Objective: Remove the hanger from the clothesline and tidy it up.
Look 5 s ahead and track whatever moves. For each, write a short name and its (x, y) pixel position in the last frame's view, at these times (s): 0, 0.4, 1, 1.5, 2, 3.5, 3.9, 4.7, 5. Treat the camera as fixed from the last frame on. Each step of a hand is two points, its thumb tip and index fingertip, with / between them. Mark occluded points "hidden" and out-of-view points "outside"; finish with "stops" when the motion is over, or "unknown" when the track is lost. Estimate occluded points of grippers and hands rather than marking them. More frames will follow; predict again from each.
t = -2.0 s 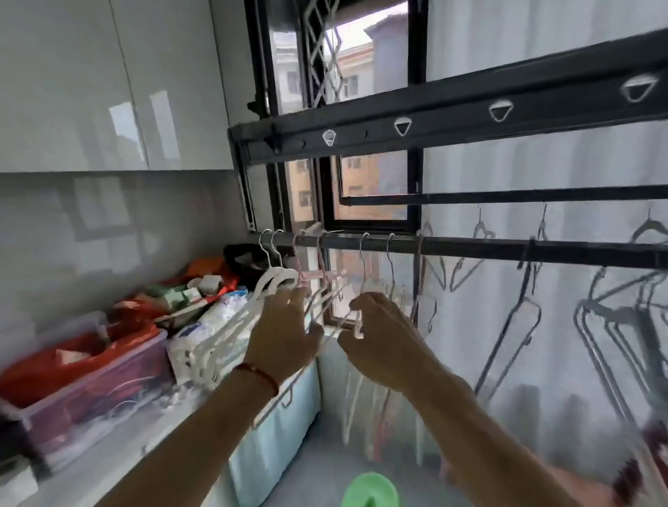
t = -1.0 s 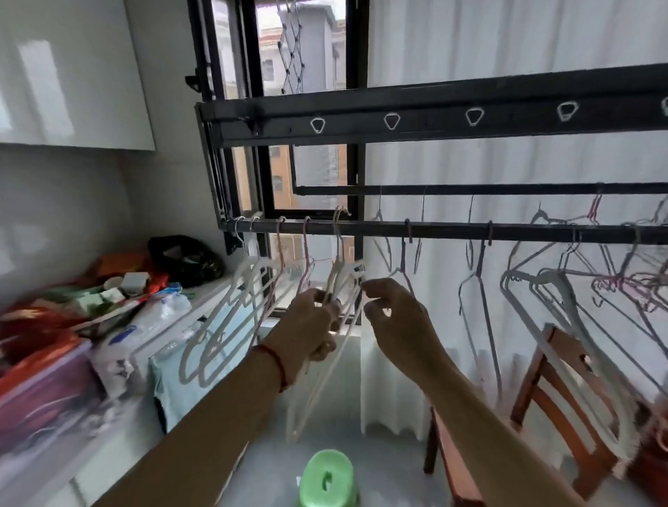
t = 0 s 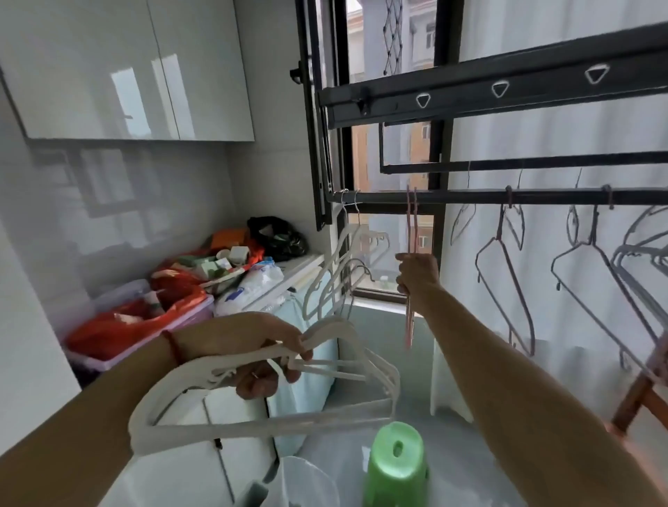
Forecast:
pair of white plastic hangers: (277, 387) (367, 277) (395, 276) (427, 273) stops
pair of pink hangers: (411, 277) (463, 286) (463, 289) (456, 288) stops
thin pink hanger: (505, 293) (505, 293) (505, 293) (513, 266) (537, 266) (479, 307) (525, 272) (535, 270) (556, 268)
thin pink hanger: (605, 303) (605, 303) (605, 303) (605, 303) (605, 303) (616, 305) (603, 285) (582, 295) (626, 345)
left hand: (303, 363)/(305, 366) (380, 260)/(380, 265) (404, 262)/(389, 262) (483, 272)/(486, 251) (496, 292)/(498, 271) (460, 262)/(462, 277) (484, 236)/(507, 233) (510, 243)/(516, 229) (536, 318)/(541, 316)
right hand: (403, 262)/(394, 258) (458, 264)/(443, 260) (464, 257)/(467, 259) (526, 250)/(529, 252) (540, 241)/(542, 232) (610, 272)/(610, 273) (604, 252)/(594, 257) (574, 272)/(572, 268) (619, 307)/(616, 313)

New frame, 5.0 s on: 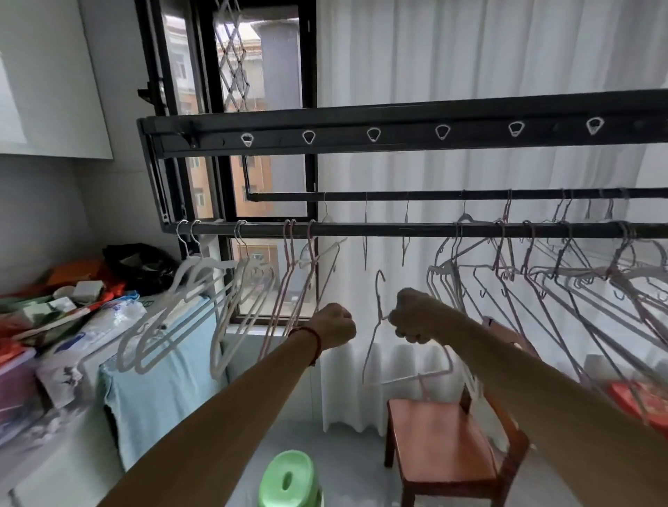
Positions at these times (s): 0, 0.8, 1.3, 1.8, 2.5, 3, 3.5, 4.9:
thin pink hanger: (402, 350) (345, 382) (319, 352) (340, 310) (360, 315) stops
pair of thin pink hangers: hidden hidden hidden hidden (509, 299) (551, 327) (552, 333) (432, 424)
pair of pale plastic hangers: (451, 303) (451, 303) (451, 303) (451, 303) (458, 321) (463, 320) (464, 305) (453, 296)
left hand: (347, 335)/(352, 332) (314, 348)/(313, 368) (340, 297)/(357, 306) (357, 261)/(362, 273) (465, 304)/(459, 284) (499, 321)/(474, 287) (502, 329)/(480, 301) (372, 377)/(364, 346)
right hand: (400, 319)/(398, 324) (415, 284)/(402, 288) (384, 279)/(375, 273) (424, 307)/(414, 297) (505, 312)/(551, 286) (538, 284)/(528, 293) (556, 296)/(543, 298) (432, 383)/(413, 384)

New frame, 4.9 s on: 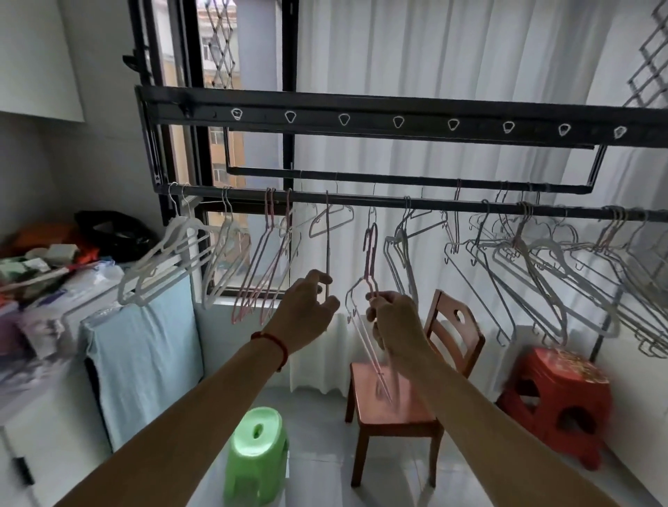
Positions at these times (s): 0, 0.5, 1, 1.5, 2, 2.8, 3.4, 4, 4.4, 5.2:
pair of thin pink hangers: (374, 329) (360, 257) (363, 265) (349, 270) stops
thin pink hanger: (538, 282) (538, 282) (538, 282) (538, 282) (534, 268) (544, 281) (524, 431) (346, 412) (362, 396) (397, 273)
left hand: (334, 295)/(330, 277) (310, 288)/(309, 269) (328, 277)/(327, 257) (390, 280)/(398, 265) (478, 278)/(485, 263) (478, 288)/(484, 273) (472, 363)/(483, 366) (361, 387)/(364, 403) (385, 354)/(386, 367) (427, 244)/(435, 254)
right hand: (374, 299)/(362, 300) (364, 228)/(355, 239) (371, 242)/(366, 247) (476, 261)/(477, 252) (547, 299)/(551, 298) (563, 282)/(559, 283) (512, 407)/(521, 430) (377, 361)/(375, 370) (406, 282)/(412, 285) (461, 293)/(456, 296)

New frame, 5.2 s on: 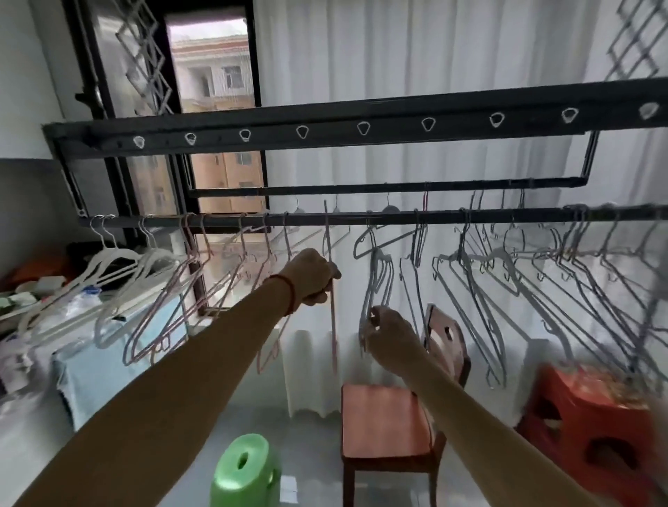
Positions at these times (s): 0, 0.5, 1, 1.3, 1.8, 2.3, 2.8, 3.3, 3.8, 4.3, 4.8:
thin pink hanger: (332, 298) (318, 304) (309, 296) stops
pair of white plastic hangers: (511, 303) (511, 303) (511, 303) (511, 303) (499, 283) (505, 288) (542, 316) outside outside outside (40, 410)
left hand: (327, 270)/(335, 281) (321, 274)/(324, 286) (442, 288)/(440, 275) (478, 310)/(474, 324) (489, 318)/(493, 329) (493, 325)/(481, 308) (483, 327)/(496, 317) outside outside (42, 479)/(39, 481) (64, 361)/(53, 371)
right hand: (371, 326)/(367, 330) (378, 311)/(373, 293) (489, 300)/(488, 283) (480, 319)/(474, 334) (508, 302)/(511, 309) (527, 309)/(531, 298) (577, 355)/(578, 335) outside outside (123, 333)/(148, 309) (136, 301)/(143, 305)

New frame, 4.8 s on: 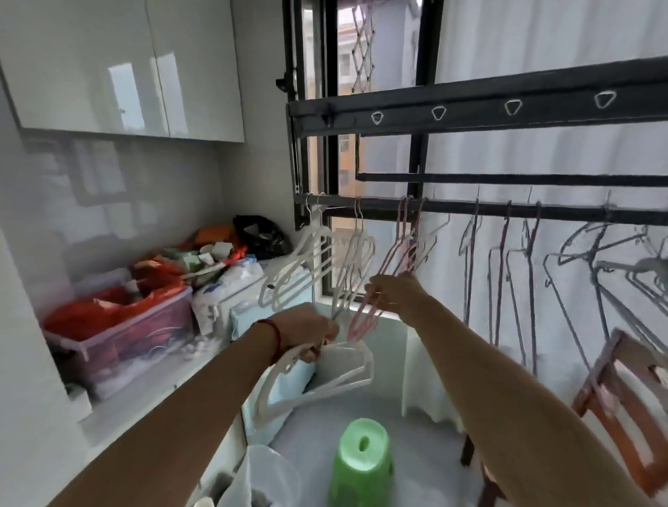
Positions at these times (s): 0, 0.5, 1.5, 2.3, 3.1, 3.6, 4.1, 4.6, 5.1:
pair of pink hangers: (384, 282) (439, 283) stops
pair of white plastic hangers: (318, 376) (368, 267) (394, 271) stops
pair of pale plastic hangers: (642, 293) (642, 293) (642, 293) outside outside (228, 413) (282, 290) (302, 257) (309, 258)
left hand: (333, 333)/(329, 341) (374, 231)/(374, 247) outside outside (512, 490)/(503, 491) (252, 362)/(261, 375) (285, 262)/(285, 271) (315, 233)/(320, 241) (320, 252)/(316, 247)
right hand: (370, 282)/(374, 287) (433, 274)/(421, 273) outside outside (585, 327)/(576, 308) (354, 330)/(358, 305) (350, 285)/(353, 259) (356, 265)/(359, 243) (380, 289)/(381, 265)

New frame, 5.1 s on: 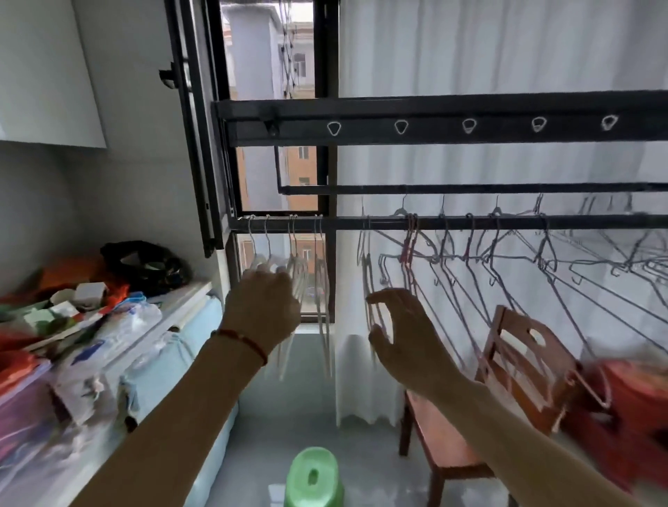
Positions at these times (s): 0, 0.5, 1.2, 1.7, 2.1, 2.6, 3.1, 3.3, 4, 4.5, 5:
thin pink hanger: hidden hidden outside outside outside outside outside outside outside (661, 460) (600, 308)
left hand: (291, 294)/(280, 286) outside outside outside outside outside outside outside outside outside (634, 261)/(632, 265)
right hand: (374, 327)/(368, 298) outside outside outside outside outside outside outside outside outside outside

